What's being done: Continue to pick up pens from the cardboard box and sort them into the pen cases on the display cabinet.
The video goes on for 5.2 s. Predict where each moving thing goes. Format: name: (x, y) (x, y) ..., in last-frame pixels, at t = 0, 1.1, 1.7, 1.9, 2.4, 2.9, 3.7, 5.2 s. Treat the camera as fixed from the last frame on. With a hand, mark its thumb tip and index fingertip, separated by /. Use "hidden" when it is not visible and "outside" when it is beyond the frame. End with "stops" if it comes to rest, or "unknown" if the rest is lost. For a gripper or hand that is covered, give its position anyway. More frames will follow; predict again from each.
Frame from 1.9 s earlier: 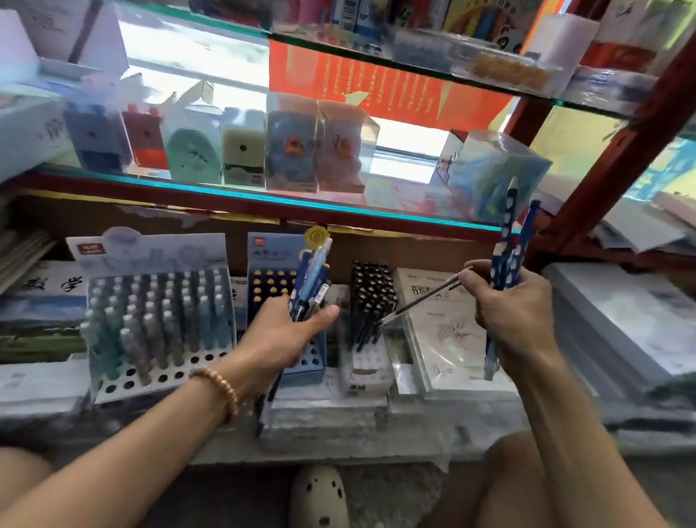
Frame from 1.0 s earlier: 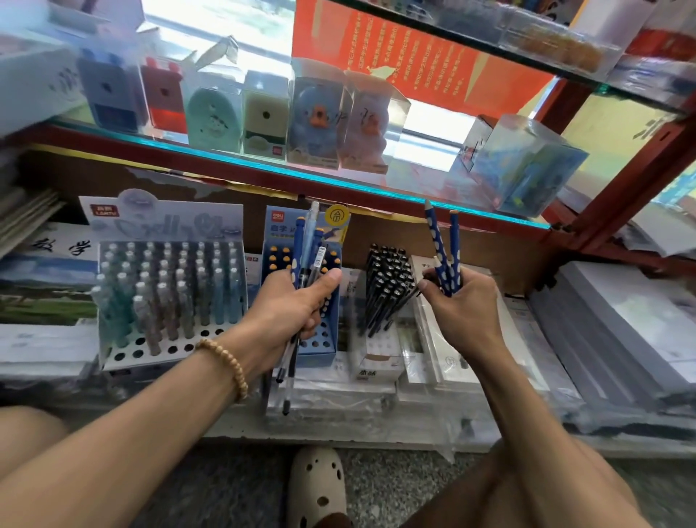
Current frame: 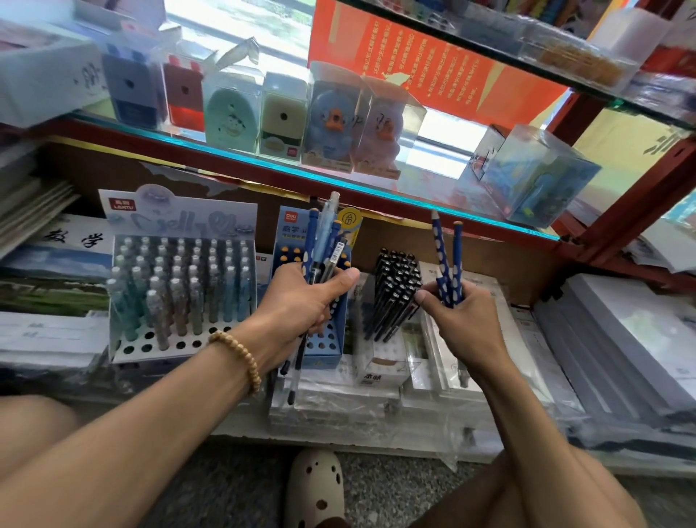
blue dotted pencil: (442, 259) (345, 274) (329, 292) (321, 296) (313, 299) hidden hidden hidden
blue dotted pencil: hidden (397, 273) (365, 273) (351, 273) (347, 275) (311, 297) (361, 257) (324, 297)
blue dotted pencil: (457, 265) (425, 233) (377, 250) (359, 250) (356, 251) (344, 258) (444, 222) (366, 256)
mint green pen: (459, 337) (401, 310) (374, 315) (371, 316) (364, 320) (355, 324) (411, 285) (363, 282)
black gel pen: (315, 302) (226, 293) (223, 284) (224, 282) (232, 286) (233, 284) (238, 303) (245, 301)
blue dotted pencil: (327, 256) (231, 245) (225, 227) (227, 227) (241, 229) (243, 232) (248, 253) (254, 250)
black gel pen: (300, 357) (209, 351) (211, 343) (212, 343) (216, 343) (217, 343) (221, 359) (229, 356)
light blue pen: (323, 237) (223, 222) (214, 207) (217, 207) (231, 210) (235, 210) (243, 239) (247, 229)
blue dotted pencil: (309, 248) (204, 237) (200, 223) (203, 222) (215, 224) (218, 225) (228, 248) (231, 242)
left hand: (356, 270)/(343, 285) (264, 267)/(258, 273) (259, 246)/(255, 259) (260, 246)/(255, 261) (268, 252)/(266, 259) (271, 255)/(269, 267) (274, 276)/(273, 284) (279, 270)/(279, 276)
right hand: (416, 292)/(419, 295) (372, 257)/(369, 256) (345, 273)/(344, 276) (330, 277)/(331, 282) (320, 277)/(325, 281) (321, 275)/(307, 292) (389, 239)/(387, 240) (329, 277)/(335, 282)

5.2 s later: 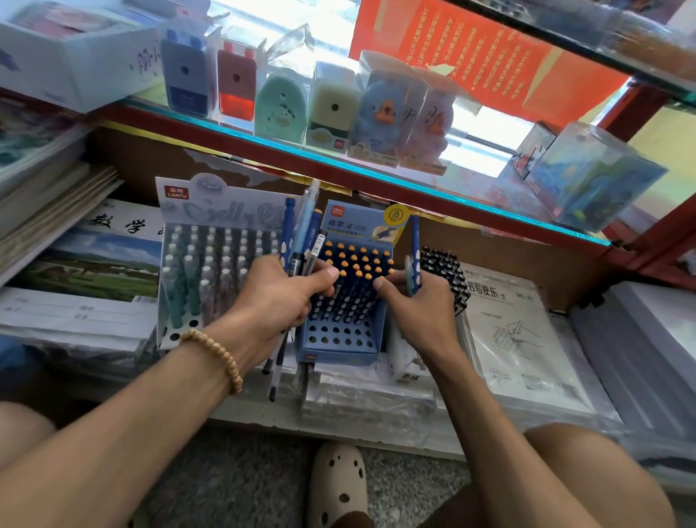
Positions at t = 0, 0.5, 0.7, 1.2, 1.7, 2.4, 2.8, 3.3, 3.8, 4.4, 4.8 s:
blue dotted pencil: (415, 259) (362, 292) (355, 274) (363, 290) (408, 277) (378, 304) (381, 299) (377, 307) hidden hidden hidden
mint green pen: (411, 285) (380, 311) (408, 310) (397, 300) (464, 297) (416, 288) (416, 287) (414, 288) (350, 312) (240, 258) (182, 275)
black gel pen: (297, 299) (306, 290) (280, 272) (308, 285) (309, 320) (293, 315) (297, 316) (320, 316) (303, 311) (144, 307) (44, 269)
blue dotted pencil: (308, 248) (316, 235) (279, 221) (319, 231) (330, 269) (307, 260) (312, 261) (340, 286) (322, 272) (152, 255) (27, 184)
black gel pen: (281, 354) (292, 343) (277, 324) (290, 341) (285, 372) (277, 370) (279, 371) (272, 380) (207, 388) (106, 401) (24, 366)
light blue pen: (302, 226) (310, 211) (270, 194) (312, 208) (326, 251) (303, 239) (308, 243) (350, 260) (327, 247) (144, 226) (2, 150)
blue dotted pencil: (286, 240) (292, 226) (255, 211) (292, 219) (311, 260) (289, 251) (292, 252) (329, 267) (300, 257) (114, 242) outside
left hand: (332, 270)/(331, 276) (343, 256)/(338, 267) (315, 234)/(312, 250) (352, 254)/(345, 267) (354, 285)/(346, 305) (338, 273)/(320, 294) (339, 277)/(324, 293) (365, 303)/(348, 319) (345, 303)/(342, 299) (197, 280)/(185, 291) (62, 177)/(71, 228)
right hand: (376, 279)/(382, 284) (347, 312)/(368, 326) (368, 321)/(389, 325) (353, 291)/(356, 295) (429, 256)/(431, 263) (388, 286)/(391, 295) (383, 290)/(386, 295) (387, 292)/(388, 296) (330, 307)/(337, 308) (295, 218)/(296, 207) (206, 238)/(197, 223)

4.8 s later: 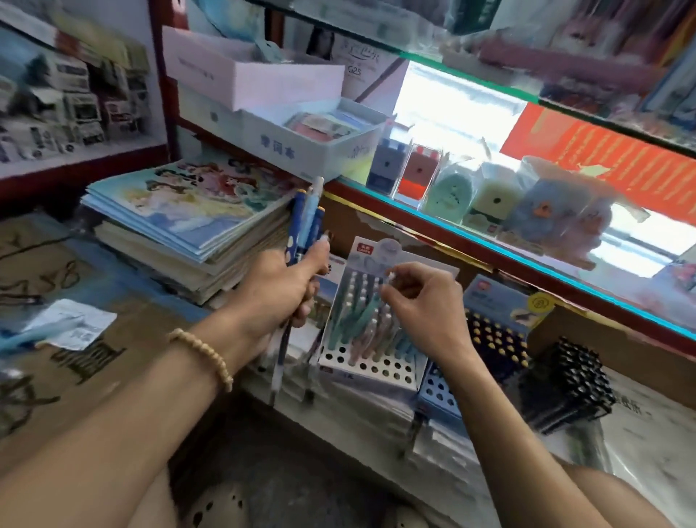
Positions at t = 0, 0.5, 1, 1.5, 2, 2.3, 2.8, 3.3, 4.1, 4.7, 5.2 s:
mint green pen: (368, 311) (343, 322) (339, 327) hidden hidden hidden hidden hidden hidden hidden hidden
black gel pen: (304, 292) (296, 286) (339, 297) (416, 299) (538, 333) (628, 381) (631, 411) (626, 409) (620, 422) hidden hidden
blue dotted pencil: (311, 240) (282, 221) (289, 236) (362, 261) (461, 325) (495, 343) (528, 352) (525, 366) (530, 391) (535, 355) (501, 359)
black gel pen: (283, 351) (256, 337) (262, 350) (321, 362) (398, 400) (437, 422) (493, 439) (467, 437) (474, 449) (432, 408) (399, 405)
light blue pen: (307, 220) (272, 202) (281, 219) (359, 243) (468, 307) (497, 325) (528, 337) (530, 344) (552, 358) (494, 335) (433, 305)
blue dotted pencil: (295, 231) (258, 214) (267, 229) (340, 253) (449, 309) (487, 327) (512, 340) (513, 344) (530, 359) (474, 340) (419, 310)
left hand: (329, 238)/(323, 268) (307, 228)/(307, 251) (319, 252)/(306, 275) (387, 281)/(382, 290) (478, 344)/(472, 361) (509, 341)/(504, 365) (536, 353)/(537, 381) (537, 366)/(536, 385) (553, 384)/(550, 413) (495, 364)/(493, 385) (438, 316)/(429, 360)
right hand: (383, 286)/(379, 275) (355, 304)/(353, 293) (358, 287)/(355, 293) (403, 302)/(405, 295) (555, 318)/(554, 317) (668, 361)/(670, 366) (633, 389)/(639, 394) (621, 384)/(627, 383) (643, 379)/(644, 384) (563, 344)/(558, 342) (504, 352)/(505, 357)

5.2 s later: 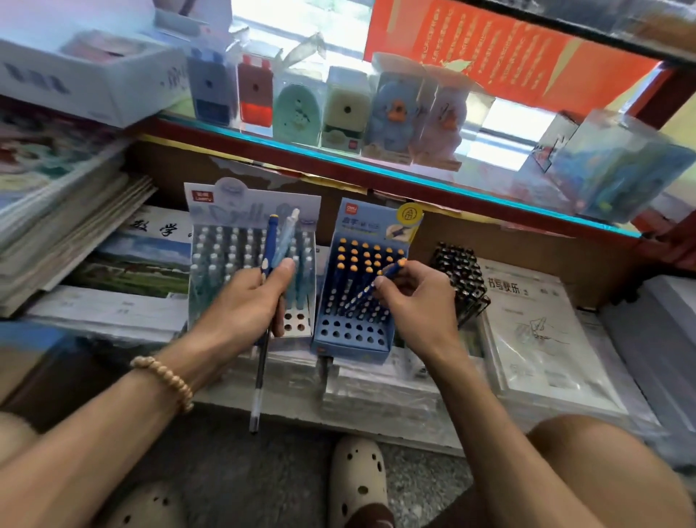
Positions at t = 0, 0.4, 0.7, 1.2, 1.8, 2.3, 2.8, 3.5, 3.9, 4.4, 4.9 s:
blue dotted pencil: (374, 285) (337, 296) (329, 303) hidden hidden hidden hidden hidden hidden hidden hidden
black gel pen: (262, 365) (236, 375) (251, 366) (283, 350) (409, 282) (466, 306) (464, 313) (431, 323) hidden hidden hidden
light blue pen: (283, 246) (258, 249) (254, 251) (253, 233) (362, 283) (384, 300) (394, 299) (392, 301) (388, 302) (339, 272) (287, 287)
blue dotted pencil: (268, 256) (247, 254) (236, 252) (232, 243) (334, 281) (354, 294) (357, 293) (358, 294) (352, 298) (253, 282) (205, 276)
left hand: (291, 257)/(291, 308) (286, 263)/(273, 290) (289, 272)/(274, 282) (291, 254)/(282, 271) (365, 303)/(364, 322) (369, 300)/(380, 329) (373, 304)/(388, 324) (372, 308)/(389, 324) (369, 309)/(385, 326) (267, 286)/(278, 310) (194, 282)/(223, 294)
right hand: (376, 277)/(377, 282) (337, 285)/(345, 295) (320, 291)/(331, 304) (269, 340)/(277, 344) (422, 269)/(423, 269) (486, 289)/(484, 292) (474, 297)/(474, 311) (427, 309)/(434, 325) (422, 281)/(421, 294) (362, 248)/(363, 245) (302, 265)/(304, 264)

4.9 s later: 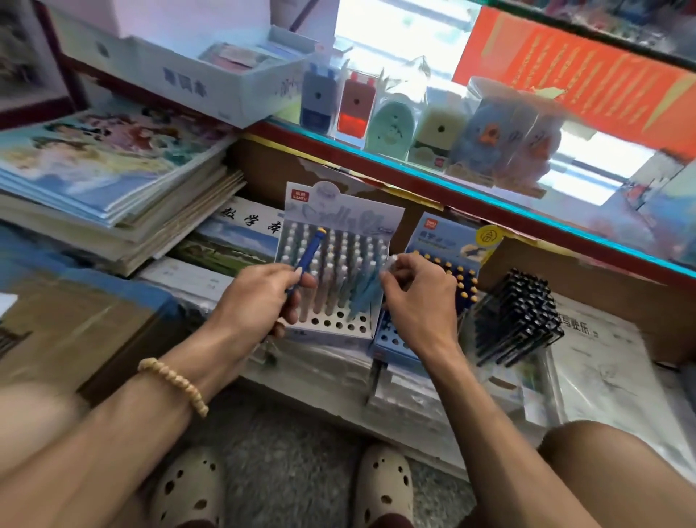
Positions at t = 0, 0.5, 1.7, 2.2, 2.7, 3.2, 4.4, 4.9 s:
blue dotted pencil: (303, 265) (308, 269) (447, 297) (427, 309) (407, 315) hidden hidden hidden
left hand: (293, 268)/(316, 283) (302, 278)/(312, 273) (399, 336)/(391, 336) (400, 357)/(390, 353) (398, 361)/(386, 355) (382, 364)/(373, 351) outside outside
right hand: (383, 269)/(383, 268) (374, 275)/(374, 278) (472, 274)/(473, 276) (437, 284)/(442, 290) (415, 292)/(419, 301) (386, 274)/(399, 260) outside outside

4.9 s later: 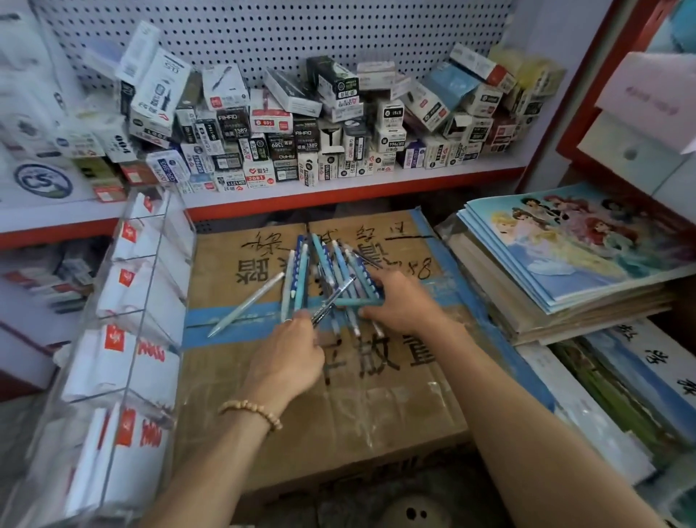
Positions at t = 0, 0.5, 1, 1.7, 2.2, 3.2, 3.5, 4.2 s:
bunch of grey, black and mint pens: (329, 303) (272, 266) (296, 284) (323, 250) (505, 219) outside outside outside
bunch of pink and mint pens: (357, 294) (364, 283) (365, 272) (415, 241) (676, 270) hidden hidden outside
blue dotted pencil: (367, 277) hidden hidden (389, 259) (596, 305) outside hidden outside
left hand: (313, 332)/(313, 317) (301, 279)/(262, 293) (298, 308)/(281, 305) (371, 235)/(354, 248) (567, 210)/(552, 229) outside outside outside
right hand: (358, 311)/(360, 280) (374, 301)/(378, 292) (371, 294)/(377, 293) (386, 268)/(385, 277) (602, 301)/(590, 300) unknown

